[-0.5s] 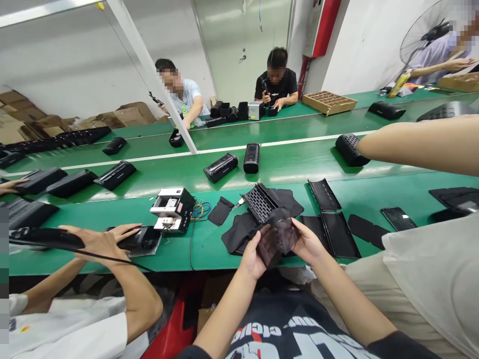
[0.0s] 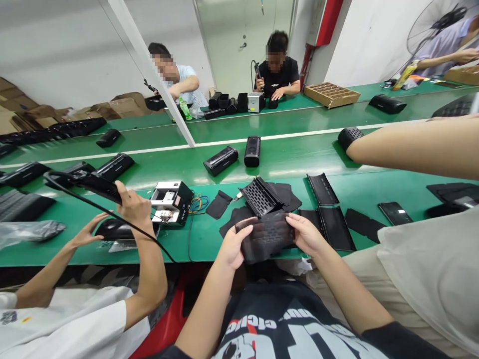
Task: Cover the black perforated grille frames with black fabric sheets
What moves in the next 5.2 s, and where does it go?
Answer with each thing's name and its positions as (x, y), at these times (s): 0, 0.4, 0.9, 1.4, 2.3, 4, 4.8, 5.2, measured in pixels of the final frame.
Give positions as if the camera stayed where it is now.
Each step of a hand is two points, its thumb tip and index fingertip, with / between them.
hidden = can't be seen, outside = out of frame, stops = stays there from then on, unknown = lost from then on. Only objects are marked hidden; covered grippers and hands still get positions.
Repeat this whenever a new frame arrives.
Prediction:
black fabric sheet: (267, 236) (277, 230) (259, 232) (276, 241) (269, 234) (287, 205) hidden hidden
black perforated grille frame: (274, 235) (274, 235) (274, 235) (274, 235) (269, 232) (287, 204) hidden hidden
left hand: (253, 228)/(255, 219) (249, 228)/(245, 219) (259, 227)/(257, 220) (263, 228)/(273, 228) (253, 233)/(252, 234) (229, 228)/(226, 226) (192, 230)/(190, 227) (142, 243)/(138, 236)
right hand: (286, 220)/(281, 219) (298, 214)/(299, 216) (271, 234)/(263, 230) (277, 234)/(273, 239) (279, 221)/(283, 222) (302, 216)/(305, 217) unknown

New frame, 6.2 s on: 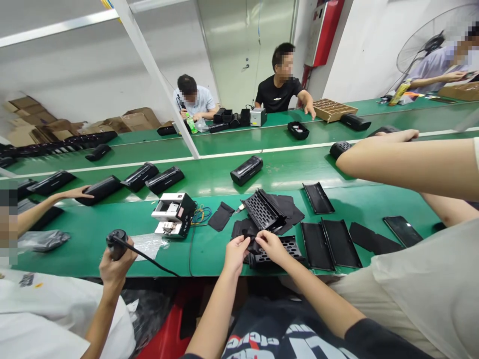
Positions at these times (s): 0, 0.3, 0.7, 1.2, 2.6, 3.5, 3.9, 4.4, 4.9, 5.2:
black fabric sheet: (249, 238) (256, 235) (268, 227) (294, 221) (260, 245) (275, 249) (275, 250) (274, 250) (273, 246) (271, 246)
left hand: (246, 236)/(248, 236) (246, 232)/(247, 232) (233, 231)/(232, 231) (232, 240)/(223, 235) (265, 242)/(265, 234) (260, 246)/(259, 251) (257, 250)/(256, 245) (257, 251)/(256, 242) (252, 241)/(251, 233) (252, 243)/(250, 235)
right hand: (257, 238)/(258, 242) (267, 229)/(268, 234) (294, 219)/(293, 221) (309, 221)/(308, 221) (271, 258)/(264, 255) (289, 241)/(291, 241) (293, 242)/(294, 241) (289, 240)/(293, 236) (285, 231)/(290, 230) (285, 231)/(288, 230)

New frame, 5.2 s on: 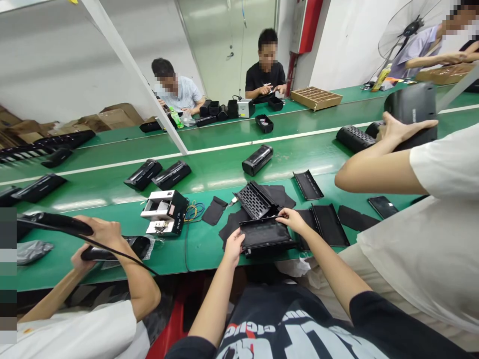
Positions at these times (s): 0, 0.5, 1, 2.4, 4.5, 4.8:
black fabric sheet: (265, 235) (266, 234) (266, 235) (268, 227) (312, 186) (312, 186)
black perforated grille frame: (265, 235) (266, 234) (266, 235) (269, 224) (312, 186) (312, 186)
left hand: (246, 234)/(244, 227) (249, 243)/(244, 228) (249, 237)/(245, 232) (241, 229)/(241, 225) (228, 228)/(226, 231) (239, 225)/(235, 228)
right hand: (277, 219)/(280, 219) (277, 218)/(277, 217) (279, 218)/(279, 214) (287, 227)/(286, 224) (306, 204)/(307, 202) (241, 234)/(241, 231)

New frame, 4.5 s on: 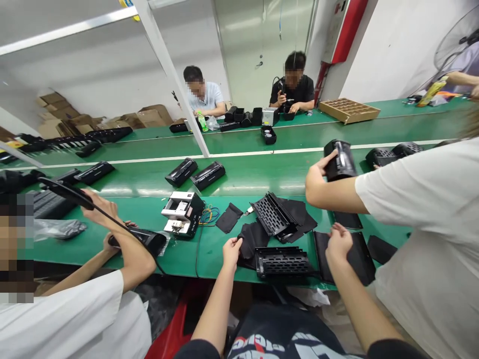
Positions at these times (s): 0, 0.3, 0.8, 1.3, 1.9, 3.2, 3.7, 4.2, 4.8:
black fabric sheet: (251, 239) (254, 243) (268, 234) (298, 219) (292, 237) (274, 254) (287, 257) stops
left hand: (244, 238)/(241, 240) (256, 237)/(251, 239) (246, 236)/(244, 238) unknown
right hand: (332, 227)/(333, 224) (257, 248)/(257, 244) (286, 228)/(285, 231) (312, 224)/(312, 227) (315, 227)/(300, 228) (293, 255)/(285, 247) (300, 255)/(295, 247) (302, 253)/(305, 248) (302, 252)/(306, 248)

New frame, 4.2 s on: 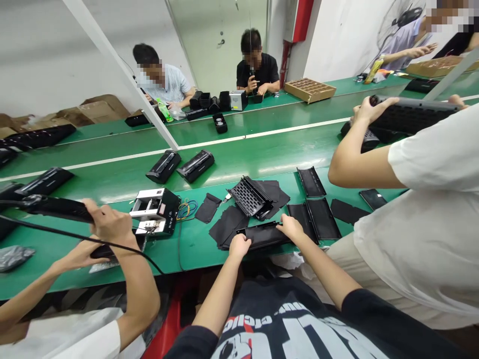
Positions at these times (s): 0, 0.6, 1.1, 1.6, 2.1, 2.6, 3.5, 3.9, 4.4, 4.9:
black fabric sheet: (264, 235) (264, 235) (260, 230) (252, 226) (250, 225) (246, 225) (281, 195) (282, 186) stops
black perforated grille frame: (265, 237) (264, 235) (261, 231) (252, 225) (250, 224) (245, 224) (281, 196) (282, 186) stops
left hand: (249, 241)/(247, 244) (248, 243)/(242, 237) (239, 230)/(238, 231) (234, 234)/(225, 217) (228, 225)/(224, 216) (226, 227)/(223, 218) (227, 216)/(229, 211) (218, 234)/(217, 230) (217, 235)/(211, 232) (216, 226)/(214, 225)
right hand: (277, 228)/(280, 224) (277, 228)/(280, 224) (276, 216)/(276, 213) (278, 212)/(274, 198) (280, 212)/(274, 200) (282, 206)/(274, 199) (298, 204)/(294, 205) (298, 198)/(294, 198) unknown

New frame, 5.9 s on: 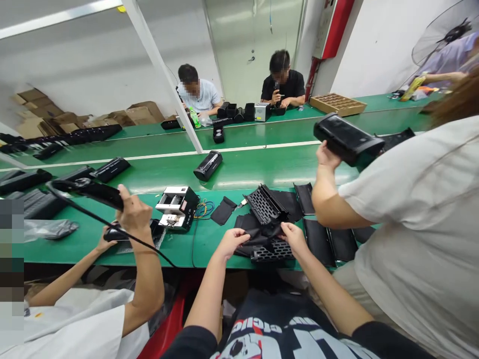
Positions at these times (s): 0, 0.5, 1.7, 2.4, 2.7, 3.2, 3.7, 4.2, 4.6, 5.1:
black fabric sheet: (263, 233) (302, 218) hidden (266, 248) (262, 254) (277, 255) (275, 249) (275, 247) (275, 243) (274, 241)
black perforated grille frame: (272, 250) (272, 250) (275, 246) (287, 238) (287, 238) (287, 238) (287, 238) (281, 241) (283, 238) (286, 234)
right hand: (281, 224)/(279, 230) (314, 217)/(311, 221) unknown

